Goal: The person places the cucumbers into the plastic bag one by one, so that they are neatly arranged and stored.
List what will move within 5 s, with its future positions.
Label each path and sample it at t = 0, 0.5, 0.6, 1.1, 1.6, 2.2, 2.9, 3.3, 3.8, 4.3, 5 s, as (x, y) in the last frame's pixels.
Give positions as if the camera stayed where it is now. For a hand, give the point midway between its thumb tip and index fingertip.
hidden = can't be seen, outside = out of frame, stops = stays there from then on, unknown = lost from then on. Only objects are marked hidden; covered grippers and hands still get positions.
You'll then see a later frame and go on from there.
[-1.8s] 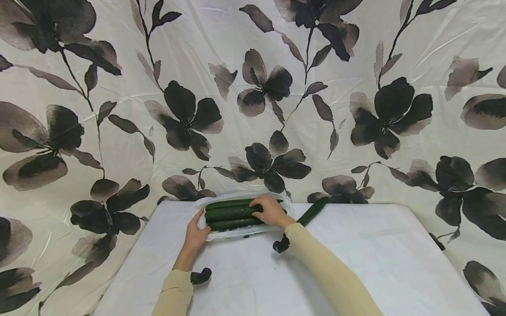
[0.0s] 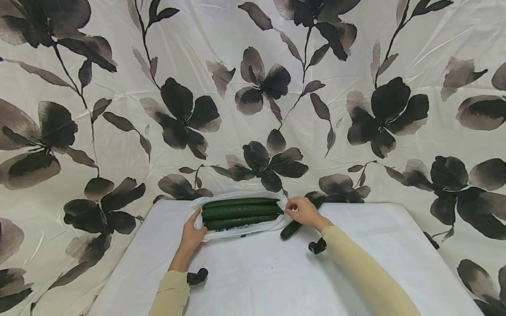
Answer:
dark green cucumber: (302, 219) (302, 219) (302, 219) (302, 218) (304, 219) (309, 230) (299, 230) (287, 227) (277, 223) (268, 219) (259, 212)
right hand: (278, 211) (288, 210) (290, 209) (299, 210) (299, 216) (297, 228) (288, 230) (277, 227) (267, 223) (257, 219) (249, 212)

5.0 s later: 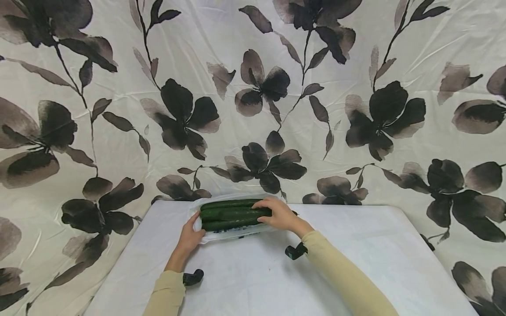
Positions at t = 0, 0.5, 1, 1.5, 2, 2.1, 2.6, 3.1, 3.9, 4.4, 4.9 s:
dark green cucumber: (258, 213) (253, 207) (249, 203) (246, 202) (242, 203) stops
right hand: (247, 213) (244, 207) (239, 202) (235, 201) (232, 201) (232, 201) (231, 200) (230, 201) (228, 201) (228, 201) (240, 200)

